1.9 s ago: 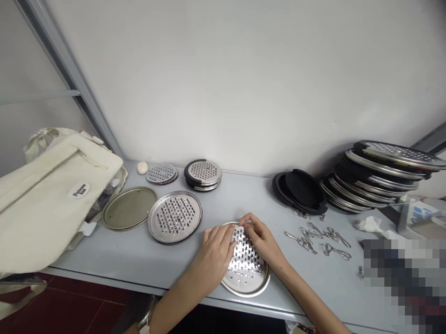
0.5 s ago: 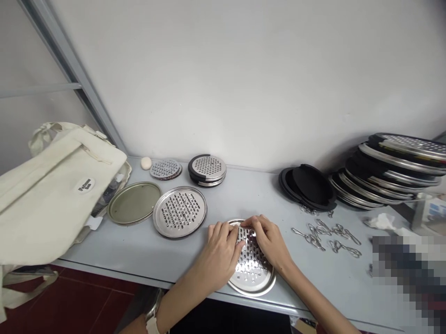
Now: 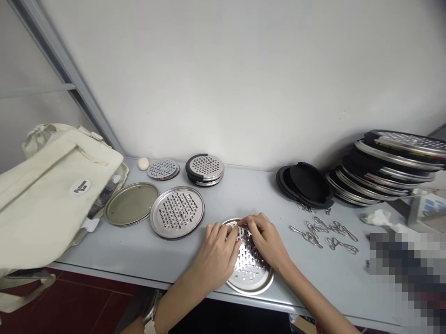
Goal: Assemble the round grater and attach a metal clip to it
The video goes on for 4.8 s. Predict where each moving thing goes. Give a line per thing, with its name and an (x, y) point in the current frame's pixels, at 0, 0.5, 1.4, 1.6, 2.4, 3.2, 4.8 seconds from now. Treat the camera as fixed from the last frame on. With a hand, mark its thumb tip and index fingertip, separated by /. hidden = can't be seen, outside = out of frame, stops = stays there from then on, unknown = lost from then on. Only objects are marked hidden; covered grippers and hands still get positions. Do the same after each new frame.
perforated steel grater base plate: (247, 257) (247, 257) (247, 254) (246, 251) (242, 233) (243, 234) (242, 239)
perforated steel grater lid: (177, 212) (177, 212) (177, 212) (177, 212) (177, 212) (177, 212) (246, 208)
left hand: (238, 243)/(242, 231) (239, 243)/(243, 234) (233, 238)/(242, 232) (228, 239)/(239, 237) (229, 238)/(236, 226) (238, 245)/(233, 217) (235, 194)/(227, 204)
right hand: (247, 216)/(239, 228) (243, 222)/(240, 231) (243, 221)/(239, 230) (244, 219)/(238, 227) (239, 209)/(238, 201) (241, 216)/(240, 209) (267, 183)/(252, 201)

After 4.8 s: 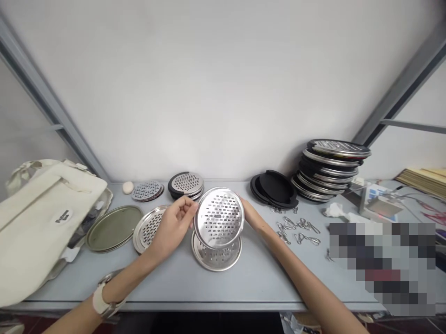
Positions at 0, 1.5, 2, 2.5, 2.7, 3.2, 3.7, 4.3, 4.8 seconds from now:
perforated steel grater lid: (219, 217) (217, 239) (217, 240) (217, 239) (218, 240) (226, 258) (228, 263) (218, 247) (217, 244)
left hand: (199, 204)/(196, 214) (194, 266)/(199, 241) (192, 270)/(209, 250) (194, 269)/(210, 250) (194, 271)/(211, 250) (194, 274)/(214, 253) (194, 270)/(214, 248) (196, 273)/(207, 246) (197, 272)/(205, 245)
right hand: (235, 193)/(227, 210) (224, 210)/(226, 215) (223, 212)/(224, 214) (223, 210)/(226, 216) (223, 206)/(231, 220) (219, 211)/(229, 228) (216, 214)/(226, 232) (221, 211)/(223, 216) (223, 208)/(224, 212)

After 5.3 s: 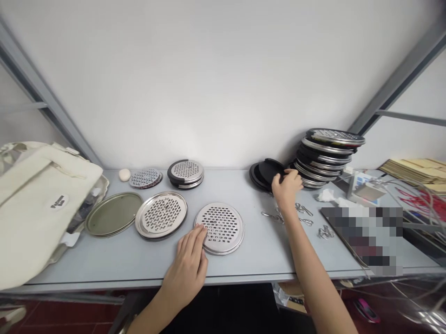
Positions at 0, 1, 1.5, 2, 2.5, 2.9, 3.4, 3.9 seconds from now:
perforated steel grater lid: (219, 227) (219, 227) (219, 227) (219, 227) (218, 232) (230, 240) (231, 245) (233, 238)
round black plastic holder: (273, 173) (270, 169) (228, 189) stops
left hand: (200, 252)/(209, 229) (200, 253)/(208, 232) (200, 253)/(208, 231) (201, 253)/(207, 231) (199, 255)/(206, 232) (201, 252)/(206, 232) (213, 266)/(220, 244) (211, 258)/(216, 235)
right hand: (278, 176)/(283, 172) (285, 174)/(289, 168) (243, 184)/(241, 178) (226, 191)/(228, 193) (213, 198)/(221, 209) (209, 203)/(218, 213) (208, 202)/(216, 216) (214, 195)/(220, 208)

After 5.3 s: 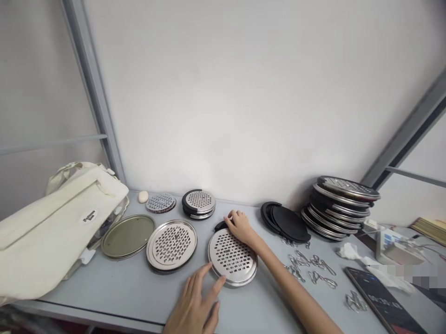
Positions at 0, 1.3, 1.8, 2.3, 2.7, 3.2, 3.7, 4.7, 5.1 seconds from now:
perforated steel grater lid: (232, 255) (231, 261) (229, 267) (228, 271) stops
round black plastic holder: (233, 244) (233, 250) (234, 258) stops
left hand: (210, 300)/(224, 276) (210, 303)/(218, 274) (215, 300)/(219, 275) (217, 304)/(220, 272) (218, 304)/(220, 274) (218, 306)/(219, 275) (220, 303)/(220, 274) stops
right hand: (229, 217)/(231, 220) (244, 226)/(244, 232) (238, 231)/(239, 235) (237, 234)/(237, 239) (236, 234)/(237, 239) (232, 238)/(236, 239) (230, 241)/(235, 239) (237, 233)/(238, 242) (235, 232)/(237, 247)

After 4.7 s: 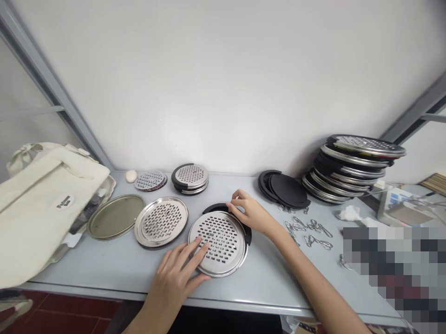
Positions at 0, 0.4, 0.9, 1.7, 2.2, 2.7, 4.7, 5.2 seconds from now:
perforated steel grater lid: (217, 242) (216, 242) (217, 247) (216, 246) (217, 244) (223, 233) hidden hidden
round black plastic holder: (224, 230) (224, 230) (224, 231) (223, 232) (223, 233) (224, 232) (230, 252) (220, 251)
left hand: (207, 271)/(209, 245) (206, 272)/(207, 246) (205, 277)/(206, 248) (200, 271)/(207, 247) (204, 270)/(215, 255) (221, 260)/(226, 243) (212, 225)/(210, 227) (201, 235)/(200, 222)
right hand: (228, 205)/(230, 213) (225, 204)/(228, 218) (226, 203)/(226, 219) (223, 220)/(219, 208) (233, 205)/(234, 209) (233, 207)/(238, 213) (322, 211)/(316, 212) (336, 236)/(341, 236)

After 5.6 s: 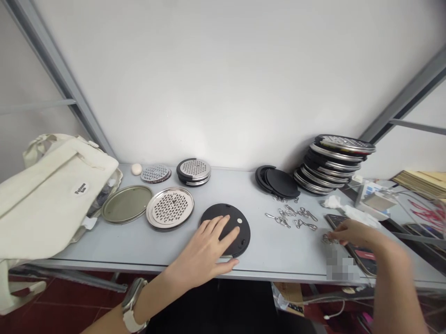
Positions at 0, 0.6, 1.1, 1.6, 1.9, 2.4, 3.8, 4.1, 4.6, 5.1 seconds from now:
round black plastic holder: (224, 230) (224, 230) (225, 230) (224, 226) (223, 223) (223, 221) (228, 218) stops
small metal clip: hidden (311, 224) (276, 195) (227, 198) (229, 194) (233, 193) (235, 192) (237, 191) (240, 191) (241, 194)
small bunch of metal clips: (323, 234) (316, 230) (309, 230) stops
left hand: (235, 256)/(239, 227) (231, 256)/(235, 226) (232, 257)/(232, 224) (227, 249)/(215, 213) (227, 243)/(212, 213) (221, 242)/(220, 215) (220, 242)/(226, 221) stops

